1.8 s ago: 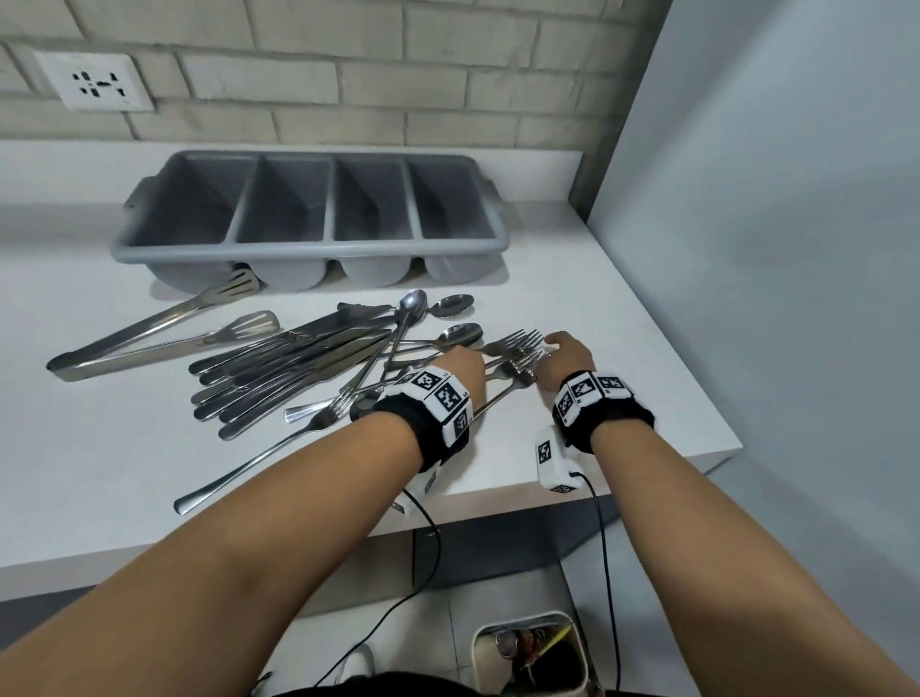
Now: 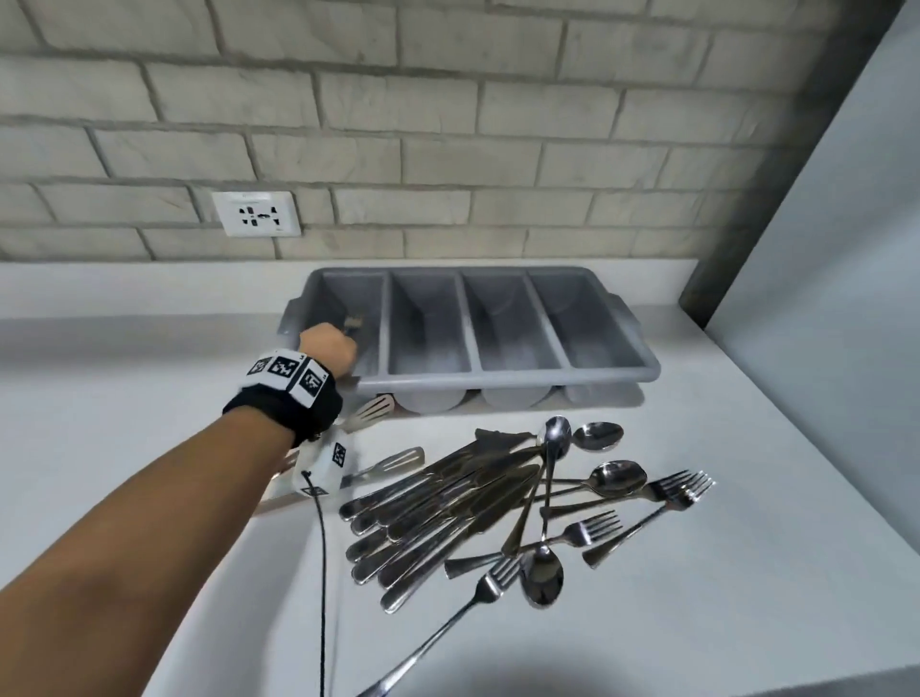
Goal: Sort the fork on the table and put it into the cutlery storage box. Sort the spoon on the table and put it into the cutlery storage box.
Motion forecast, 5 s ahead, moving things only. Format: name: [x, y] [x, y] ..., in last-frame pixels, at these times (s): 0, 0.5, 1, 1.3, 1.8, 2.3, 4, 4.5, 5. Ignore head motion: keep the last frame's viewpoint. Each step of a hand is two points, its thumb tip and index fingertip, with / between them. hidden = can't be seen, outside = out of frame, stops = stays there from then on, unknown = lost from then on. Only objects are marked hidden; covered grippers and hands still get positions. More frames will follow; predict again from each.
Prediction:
steel fork: [535, 545] [535, 545] [535, 545] [535, 545] [589, 521] [594, 436] hidden hidden [372, 353]
steel fork: [650, 519] [650, 519] [650, 519] [650, 519] [635, 515] [692, 484] hidden hidden [360, 356]

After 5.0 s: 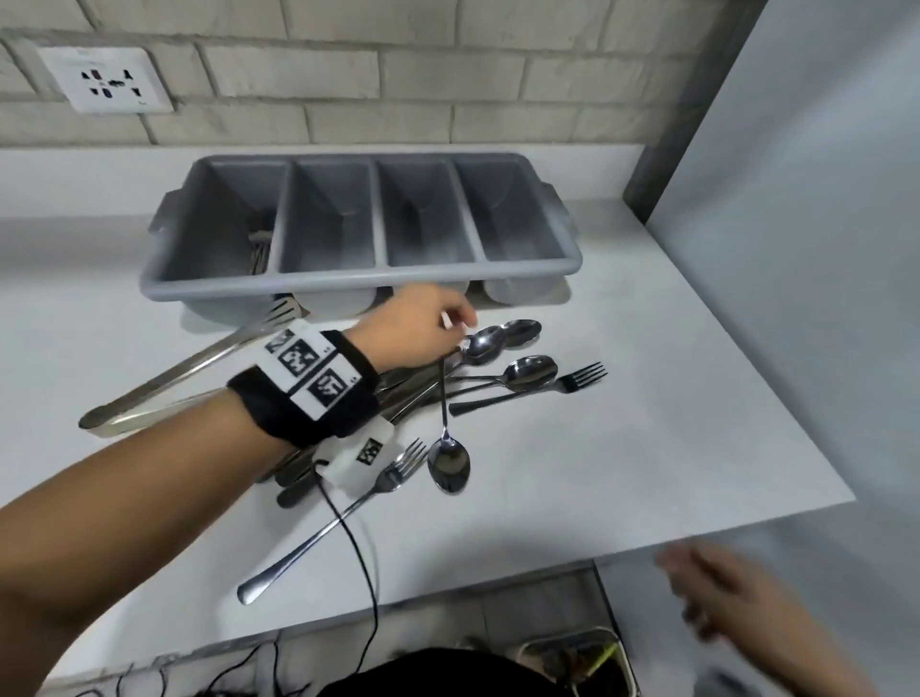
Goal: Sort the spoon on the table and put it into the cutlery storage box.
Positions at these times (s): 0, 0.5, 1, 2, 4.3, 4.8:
steel fork: [529, 391] [529, 391] [543, 382] [567, 270] [260, 246] hidden
long steel fork: [333, 523] [333, 523] [333, 523] [333, 523] [333, 523] [375, 485]
small steel spoon: hidden hidden [485, 356] [391, 199] [342, 239] [342, 239]

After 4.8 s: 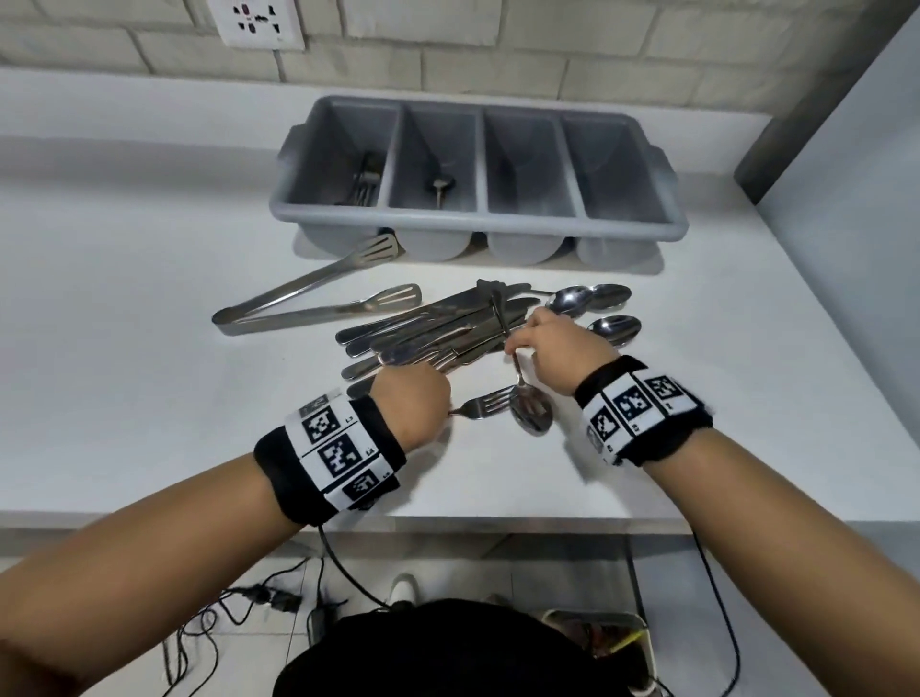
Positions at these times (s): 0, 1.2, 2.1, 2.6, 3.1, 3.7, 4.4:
long steel fork: [457, 411] [350, 147] [361, 183] stops
large steel spoon: [522, 382] [487, 205] hidden hidden [427, 180] stops
steel spoon: [553, 308] [553, 308] [553, 308] [553, 308] [553, 308] [550, 306] [578, 268]
steel spoon: [609, 332] [609, 332] [609, 332] [609, 332] [609, 332] [580, 338] [640, 305]
left hand: [428, 398]/[431, 405] [350, 166]/[353, 174] unknown
right hand: [534, 358]/[503, 356] [545, 232]/[518, 211] unknown

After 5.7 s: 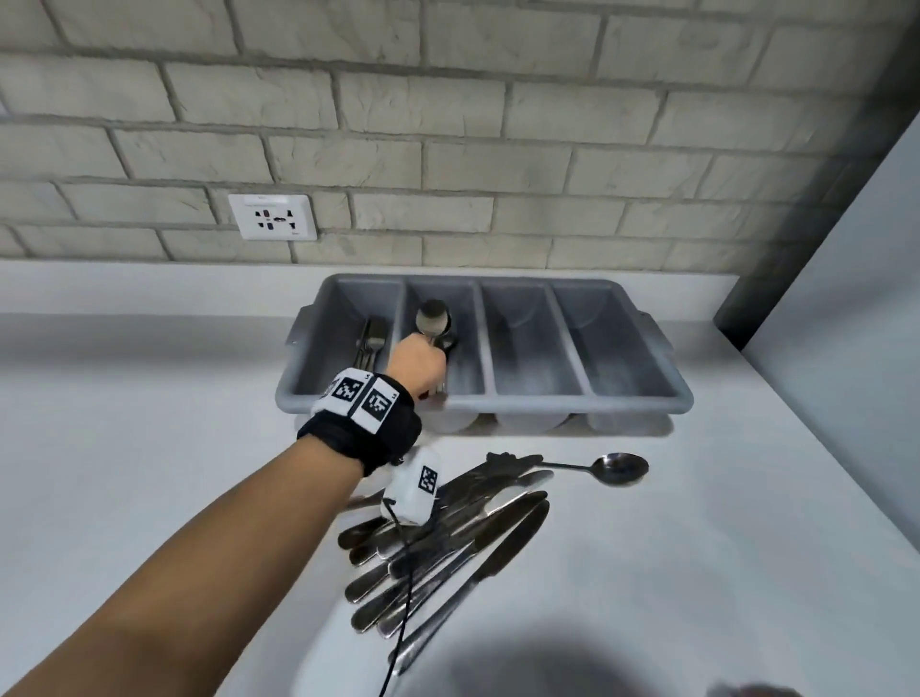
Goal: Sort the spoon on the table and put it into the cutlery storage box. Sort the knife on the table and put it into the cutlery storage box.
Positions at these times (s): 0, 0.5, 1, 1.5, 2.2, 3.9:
long-handled steel spoon: [589, 469] [589, 469] [589, 469] [574, 462] [578, 470] [526, 352]
steel table knife: [471, 582] [471, 582] [471, 582] [504, 557] [501, 575] [427, 411]

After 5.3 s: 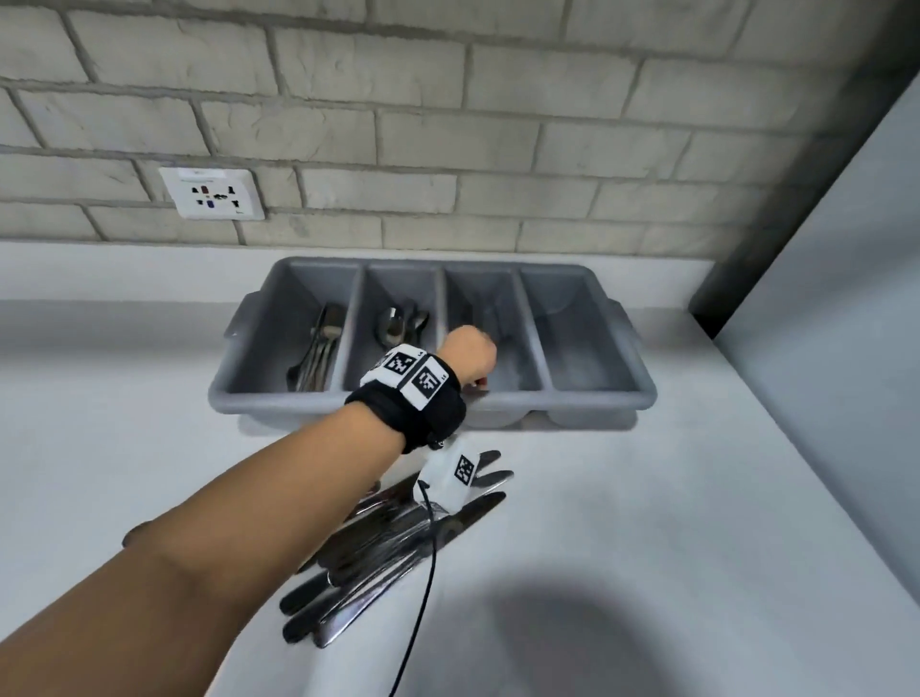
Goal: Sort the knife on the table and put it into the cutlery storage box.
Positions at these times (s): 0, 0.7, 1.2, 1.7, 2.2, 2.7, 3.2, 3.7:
steel table knife: [417, 563] [417, 563] [417, 563] [438, 539] [454, 540] [485, 535] [515, 533] [527, 531]
steel table knife: hidden hidden hidden hidden hidden [428, 522] [456, 510] [459, 518]

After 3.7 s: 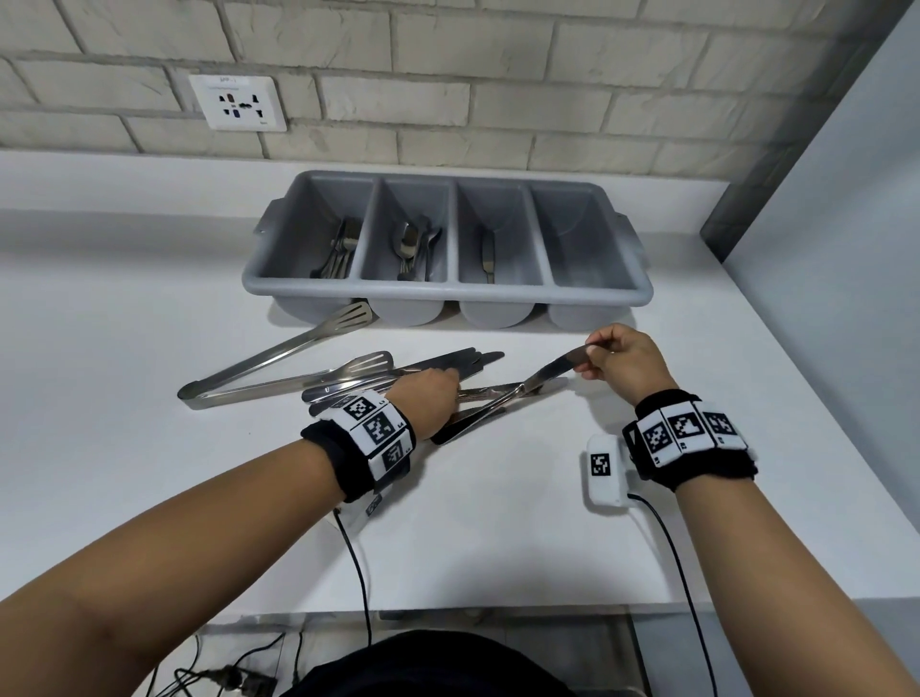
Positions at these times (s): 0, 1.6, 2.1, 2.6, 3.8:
steel table knife: [517, 391] hidden hidden [491, 258] [491, 258]
steel table knife: [460, 395] hidden hidden [479, 258] [479, 258]
steel table knife: hidden [416, 395] [416, 395] [416, 395] [426, 333]
steel table knife: hidden [397, 403] [397, 403] [397, 403] [470, 365]

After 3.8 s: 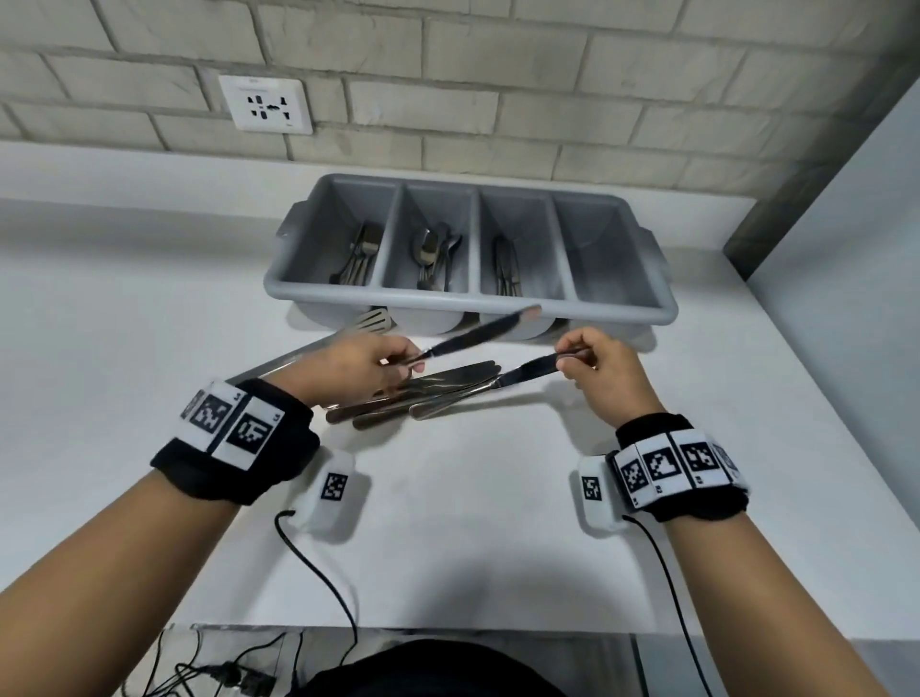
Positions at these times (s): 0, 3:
steel table knife: [448, 345] [505, 271]
steel table knife: [496, 382] [510, 271]

